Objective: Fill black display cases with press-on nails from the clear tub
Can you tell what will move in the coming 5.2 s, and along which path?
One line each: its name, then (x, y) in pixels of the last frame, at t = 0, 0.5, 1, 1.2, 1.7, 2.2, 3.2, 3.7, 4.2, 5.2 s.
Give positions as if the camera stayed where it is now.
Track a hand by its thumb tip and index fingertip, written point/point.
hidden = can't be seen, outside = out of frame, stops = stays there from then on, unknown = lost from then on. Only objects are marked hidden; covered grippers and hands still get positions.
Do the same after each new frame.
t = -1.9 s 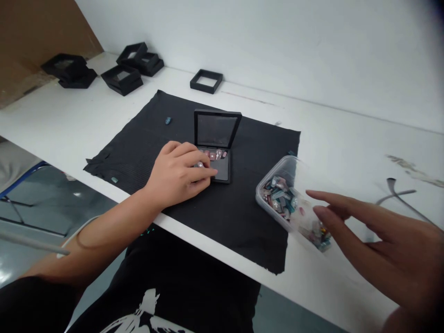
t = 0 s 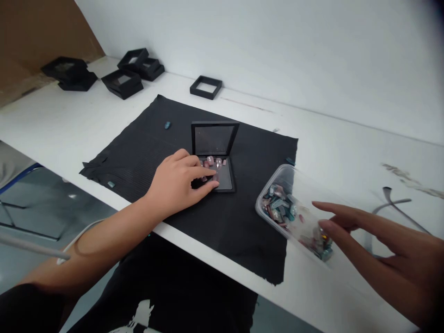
long glossy pink nail: (215, 178) (218, 180) (220, 183) (219, 183) (225, 189) (224, 208) (210, 178) (210, 180) (207, 178) (204, 176)
left hand: (216, 182)/(214, 173) (222, 189)/(218, 180) (220, 191)/(217, 191) (219, 191)/(216, 193) (219, 191)/(221, 190) (228, 212)/(215, 219) (193, 209)/(204, 175) (194, 210)/(204, 175) (194, 205)/(203, 174) (193, 207)/(201, 168)
right hand: (325, 223)/(316, 208) (325, 225)/(317, 208) (327, 220)/(321, 206) (326, 218)/(323, 203) (327, 220)/(323, 202) (261, 236)/(264, 209) (212, 176)/(216, 188) (215, 179)/(219, 183) (214, 177)/(216, 185) (216, 173)/(214, 164)

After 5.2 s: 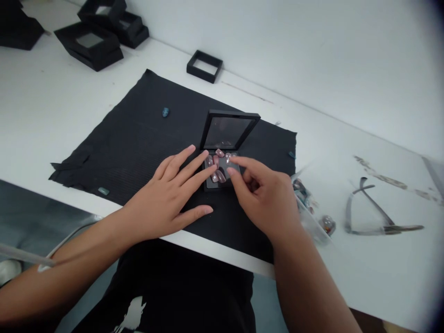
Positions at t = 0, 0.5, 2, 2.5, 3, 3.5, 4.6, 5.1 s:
left hand: (211, 210)/(217, 167) (208, 200)/(205, 158) (208, 201)/(208, 161) (208, 200)/(208, 161) (209, 199)/(210, 162) (210, 185)/(212, 156) stops
right hand: (234, 171)/(227, 161) (222, 155)/(218, 152) (223, 159)/(214, 155) (224, 160)/(219, 158) (218, 160)/(216, 161) (216, 164)/(213, 162) (232, 149)/(233, 169) (236, 149)/(231, 170)

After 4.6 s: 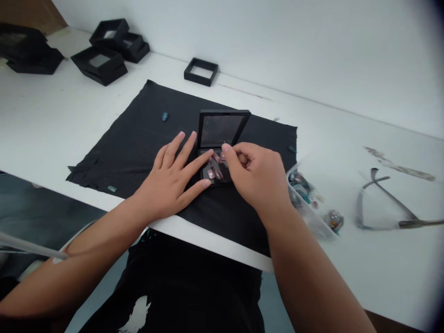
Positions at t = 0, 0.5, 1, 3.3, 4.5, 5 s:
left hand: (207, 183)/(211, 152) (208, 182)/(211, 154) (207, 184)/(202, 159) (266, 239)/(307, 230) (302, 207)/(308, 196) (300, 206)/(307, 196)
right hand: (225, 146)/(229, 165) (229, 145)/(227, 166) (220, 150)/(223, 174) (365, 168)/(352, 163) (309, 192)/(294, 193) (315, 192)/(299, 195)

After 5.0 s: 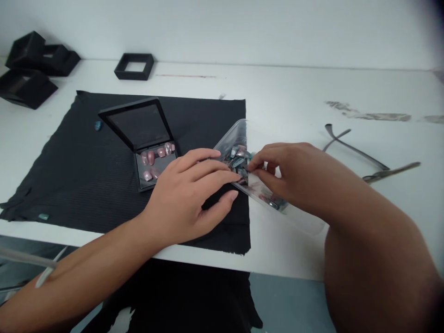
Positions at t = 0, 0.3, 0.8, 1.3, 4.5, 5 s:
small pink nail: hidden hidden hidden (256, 172) (145, 227) (178, 168)
left hand: (231, 192)/(238, 179) (232, 193)/(240, 180) (231, 194)/(239, 179) (232, 196)/(239, 181) (117, 228)/(102, 244) (106, 199)/(115, 202)
right hand: (262, 170)/(251, 176) (256, 172)/(246, 174) (255, 175)/(252, 179) (265, 164)/(256, 164) (143, 234)/(88, 216) (168, 177)/(166, 163)

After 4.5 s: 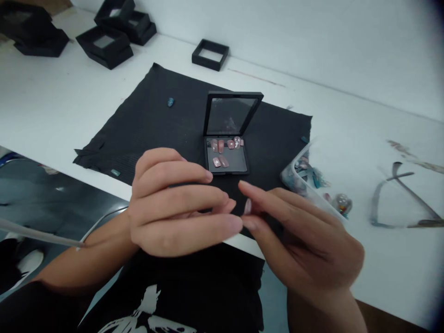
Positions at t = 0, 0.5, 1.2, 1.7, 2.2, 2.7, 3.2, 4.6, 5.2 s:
clear plastic tub of nails: (324, 188) (324, 188) (324, 188) (324, 188) (324, 188) (312, 186) (303, 193) (322, 193) (351, 178)
small pink nail: (248, 206) (243, 161) (235, 162) (232, 156) stops
jeweled glittery nail: hidden hidden hidden hidden hidden hidden hidden (401, 195) (380, 207)
left hand: (217, 200)/(223, 211) (204, 171)/(212, 176) (212, 177)/(214, 177) (211, 181)/(219, 176) (266, 207)/(277, 206) (331, 226)/(305, 203) (314, 213)/(291, 204) (368, 214)/(375, 178) (384, 209)/(373, 205)
right hand: (246, 213)/(239, 183) (242, 167)/(237, 153) (236, 166)/(235, 154) (240, 166)/(233, 162) (410, 183)/(405, 176) (370, 205)/(347, 203) (322, 211)/(307, 218) (414, 210)/(405, 220) (365, 221)/(361, 219)

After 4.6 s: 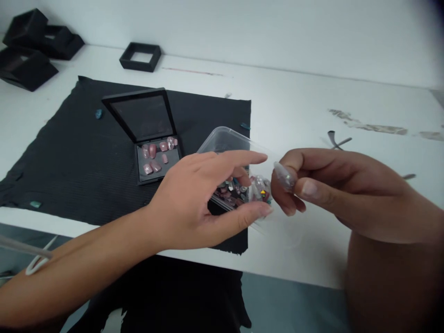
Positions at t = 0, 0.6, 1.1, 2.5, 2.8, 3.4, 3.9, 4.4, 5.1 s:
open black display case: (151, 137) (151, 137) (151, 137) (151, 137) (151, 137) (151, 137) (152, 140) (164, 141) (161, 140)
clear plastic tub of nails: (246, 183) (281, 163) stops
jeweled glittery nail: (284, 176) (274, 191) (259, 187) (159, 249) (145, 183) (172, 164) (168, 160) (167, 157) (162, 159)
left hand: (266, 202)/(267, 161) (271, 195)/(266, 192) (262, 190)/(254, 198) (188, 254)/(184, 255) (93, 169)/(124, 195) (71, 153)/(109, 150) (101, 156)/(123, 165) (139, 188)/(153, 182) (139, 186)/(152, 178)
right hand: (289, 191)/(294, 202) (268, 208)/(268, 207) (255, 205)/(250, 190) (190, 243)/(141, 228) (172, 191)/(146, 167) (176, 169)/(177, 158) (172, 160)/(178, 161) (171, 154)/(182, 165) (172, 149)/(179, 166)

